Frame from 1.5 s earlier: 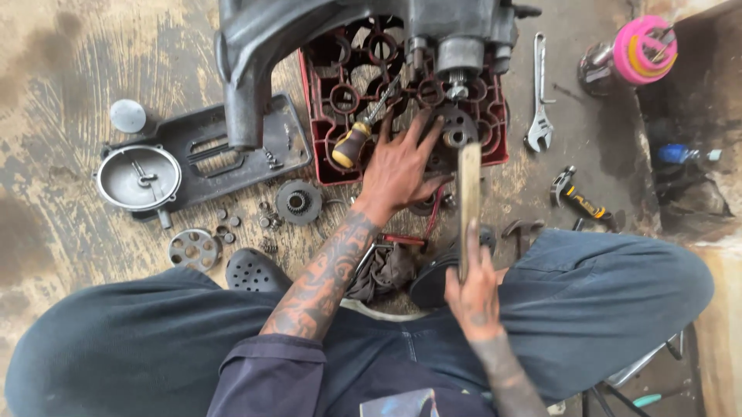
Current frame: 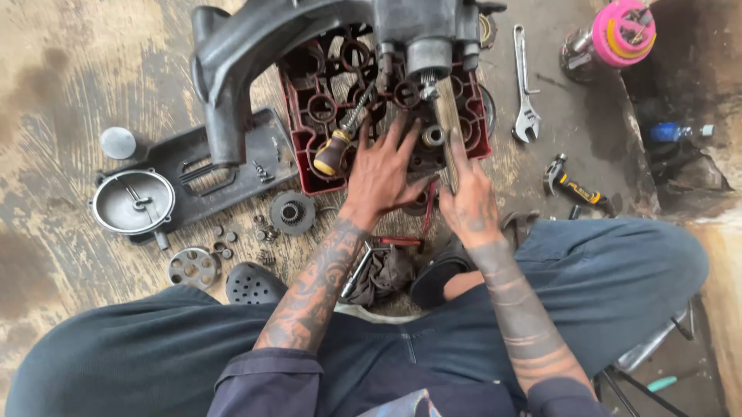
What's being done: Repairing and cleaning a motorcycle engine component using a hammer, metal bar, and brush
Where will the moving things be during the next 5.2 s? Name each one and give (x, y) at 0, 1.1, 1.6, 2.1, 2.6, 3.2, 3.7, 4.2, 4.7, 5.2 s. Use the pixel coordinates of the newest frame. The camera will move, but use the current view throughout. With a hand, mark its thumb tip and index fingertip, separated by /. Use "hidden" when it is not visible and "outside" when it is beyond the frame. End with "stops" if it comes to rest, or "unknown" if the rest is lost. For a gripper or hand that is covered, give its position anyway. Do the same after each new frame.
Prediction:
wooden-handled wire brush: (452, 133) (455, 218) (460, 202) (458, 169) (452, 138) (457, 181) (457, 213) (457, 181) (528, 180) (509, 179)
right hand: (448, 197)/(455, 140) (452, 270)/(463, 221) (452, 260)/(463, 209) (456, 235)/(466, 186) (447, 203)/(456, 147) (447, 239)/(461, 193) (452, 266)/(463, 218) (450, 249)/(462, 200) (510, 237)/(535, 184) (495, 233)/(518, 185)

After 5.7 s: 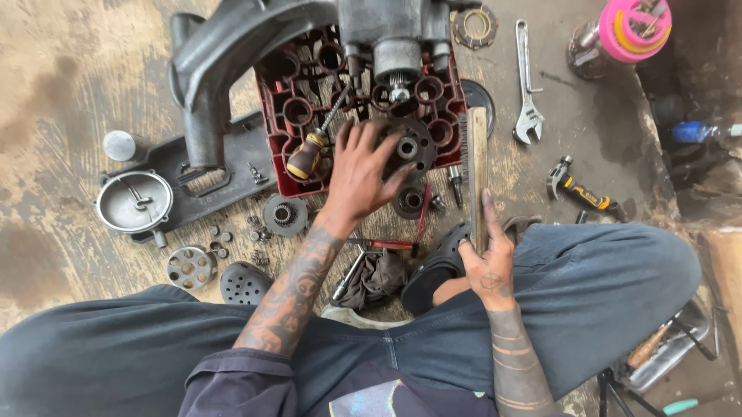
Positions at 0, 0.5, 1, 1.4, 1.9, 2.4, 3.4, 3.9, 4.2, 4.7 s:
wooden-handled wire brush: (478, 181) (620, 211) (691, 294) outside outside (733, 274) (458, 231) (403, 250) (383, 302) (384, 314)
dark round clutch plate with holes and hub: (406, 149) (486, 263) (535, 367) (540, 379) (544, 379) (533, 348) (346, 248) (345, 285) (356, 294) (369, 298)
left hand: (411, 170)/(403, 133) (489, 298)/(495, 247) (528, 408)/(549, 347) (502, 350)/(518, 280) (499, 345)/(524, 290) (486, 350)/(527, 300) (368, 250)/(367, 232) (378, 276)/(385, 260) (385, 284)/(389, 279) (390, 268)/(401, 281)
right hand: (466, 240)/(487, 194) (532, 260)/(550, 229) (542, 360)/(576, 318) (579, 388)/(611, 341) (587, 392)/(624, 341) (561, 347)/(611, 321) (468, 213)/(450, 220) (413, 206)/(425, 212) (401, 228)/(410, 225) (402, 230)/(417, 236)

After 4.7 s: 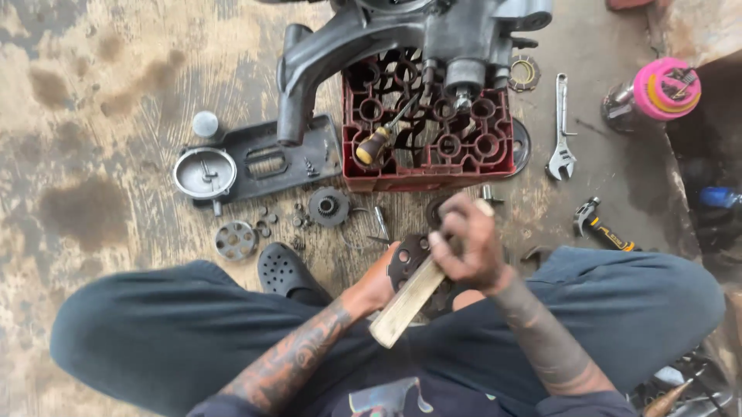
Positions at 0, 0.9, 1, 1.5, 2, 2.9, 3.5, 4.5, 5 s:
wooden-handled wire brush: (422, 284) (442, 236) (412, 294) (412, 291) (414, 293) (441, 264) (429, 279) (442, 191) (412, 204)
dark round clutch plate with holes and hub: (414, 263) (423, 280) (409, 265) (402, 254) (399, 249) (392, 256) (405, 258) (363, 212) (372, 215)
left hand: (435, 243)/(439, 261) (433, 262)/(427, 276) (434, 272)/(432, 269) (424, 247)/(431, 237) (418, 247)/(427, 237) (351, 240)/(360, 233) (360, 238)/(368, 230) (349, 223)/(356, 213) (350, 227)/(357, 217)
right hand: (450, 212)/(461, 220) (458, 204)/(473, 215) (438, 226)/(451, 240) (446, 238)/(451, 230) (448, 226)/(462, 243) (462, 206)/(479, 219) (450, 223)/(466, 236) (464, 222)/(456, 191) (433, 242)/(424, 208)

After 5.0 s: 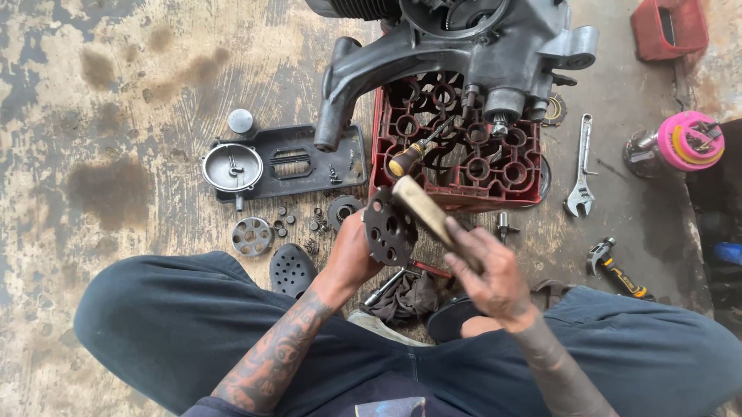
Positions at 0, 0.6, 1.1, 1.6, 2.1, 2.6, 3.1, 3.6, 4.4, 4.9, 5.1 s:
wooden-handled wire brush: (436, 220) (413, 249) (431, 227) (456, 235) (462, 250) (472, 240) (439, 271) (428, 276) (479, 222) (478, 215) (462, 228)
dark round clutch plate with holes and hub: (391, 227) (397, 229) (410, 250) (411, 239) (416, 247) (425, 262) (420, 259) (419, 251) (414, 256) (416, 255) (419, 266)
left hand: (368, 235)/(376, 227) (370, 242)/(377, 232) (371, 248)/(377, 239) (375, 249)/(382, 240) (428, 261)/(433, 247) (448, 263)/(450, 255) (443, 232)/(443, 261) (439, 239)/(432, 257) (430, 247)/(425, 258) (439, 262)/(433, 264) (429, 270)/(422, 273)
right hand: (452, 259)/(448, 225) (440, 275)/(431, 242) (445, 266)/(442, 243) (474, 241)/(467, 221) (471, 233)/(477, 222) (465, 238)/(481, 218) (434, 260)/(468, 234) (445, 267)/(478, 236) (479, 219)/(506, 215) (484, 215)/(499, 216) (471, 217)/(493, 220)

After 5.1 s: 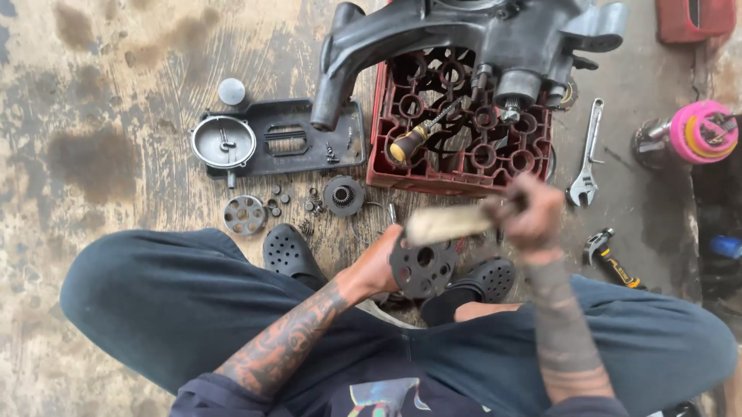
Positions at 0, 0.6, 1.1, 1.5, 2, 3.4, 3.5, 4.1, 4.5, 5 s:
wooden-handled wire brush: (470, 219) (461, 190) (445, 177) (432, 289) (440, 306) (516, 190) (520, 188) (443, 284) (483, 232) (478, 223)
dark round clutch plate with holes and hub: (423, 257) (404, 224) (385, 228) (412, 265) (422, 271) (413, 224) (414, 226) (415, 267) (412, 261) (424, 272)
left hand: (434, 263)/(426, 265) (420, 231)/(415, 232) (393, 230)/(390, 227) (416, 287)/(412, 277) (417, 276)/(417, 275) (412, 241)/(416, 250) (411, 241)/(414, 253) (428, 279)/(431, 257) (433, 274)/(430, 270) (428, 279)/(426, 280)
right hand: (479, 209)/(502, 212) (470, 177)/(494, 190) (456, 163)/(482, 183) (457, 245)/(477, 241) (477, 252)/(484, 245) (535, 177)/(532, 202) (541, 180)/(536, 202) (471, 236)/(490, 241) (493, 211)/(512, 224) (496, 212)/(512, 234)

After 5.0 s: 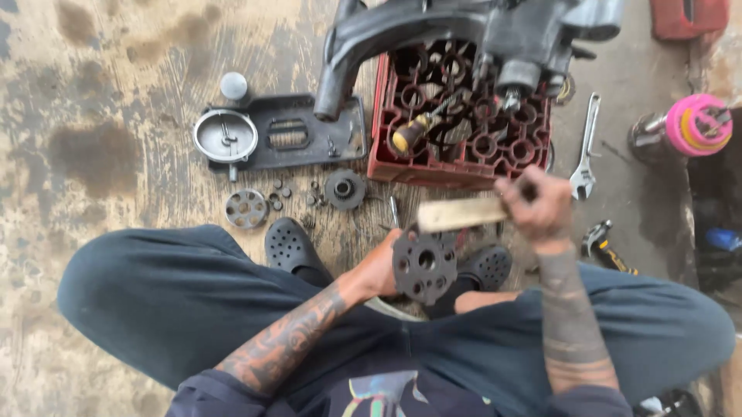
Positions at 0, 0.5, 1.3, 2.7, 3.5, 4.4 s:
wooden-handled wire brush: (478, 211) (468, 225) (486, 218) (427, 300) (414, 292) (453, 236)
dark round clutch plate with holes and hub: (425, 262) (424, 267) (406, 242) (418, 260) stops
left hand: (429, 269)/(427, 271) (435, 267)/(431, 271) (436, 267)/(428, 259) (431, 256)/(425, 265) (431, 253)/(425, 271) (431, 274)/(429, 263)
right hand: (495, 200)/(511, 221) (478, 202)/(488, 216) (500, 207)/(508, 221) (459, 223)/(483, 238) (452, 216)/(475, 232) (473, 207)/(492, 222)

